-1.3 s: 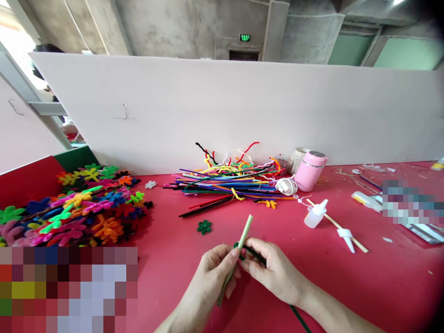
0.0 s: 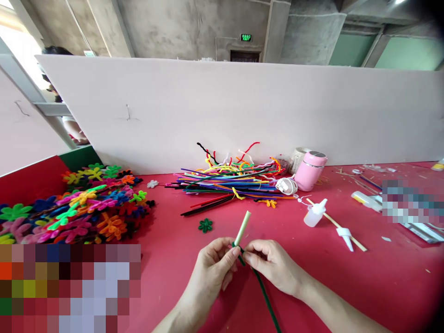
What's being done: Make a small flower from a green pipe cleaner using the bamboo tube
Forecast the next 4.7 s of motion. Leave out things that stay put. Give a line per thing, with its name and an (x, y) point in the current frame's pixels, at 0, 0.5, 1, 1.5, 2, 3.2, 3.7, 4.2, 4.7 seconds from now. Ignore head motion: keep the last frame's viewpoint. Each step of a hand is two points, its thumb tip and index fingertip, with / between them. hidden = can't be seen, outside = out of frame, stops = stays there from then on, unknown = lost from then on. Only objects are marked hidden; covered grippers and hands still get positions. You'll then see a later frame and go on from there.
long dark green pipe cleaner: (263, 288) (269, 291) (278, 291) (293, 303) (294, 300) (296, 288) (283, 288) (289, 287) (287, 253)
left hand: (242, 246)/(239, 245) (245, 249)/(245, 255) (244, 247)/(244, 250) (243, 247)/(243, 245) (242, 246)/(245, 246) (243, 252)/(247, 248) (240, 246)/(240, 256) (239, 245)/(238, 254) (236, 242)/(236, 257)
right hand: (245, 255)/(254, 269) (245, 255)/(253, 270) (246, 255)/(247, 259) (242, 260)/(247, 255) (246, 259)/(248, 264) (251, 260)/(256, 260) (251, 251)/(247, 251) (250, 252)/(249, 259) (254, 247)/(245, 248)

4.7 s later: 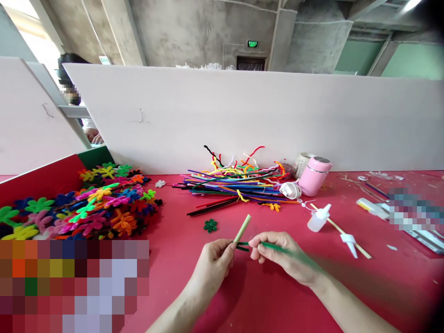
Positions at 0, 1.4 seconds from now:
pale green bamboo tube: (235, 241) (245, 241)
long dark green pipe cleaner: (290, 253) (286, 234)
left hand: (241, 241)/(240, 257) (250, 247)/(247, 244)
right hand: (259, 247)/(250, 248) (258, 241)/(262, 246)

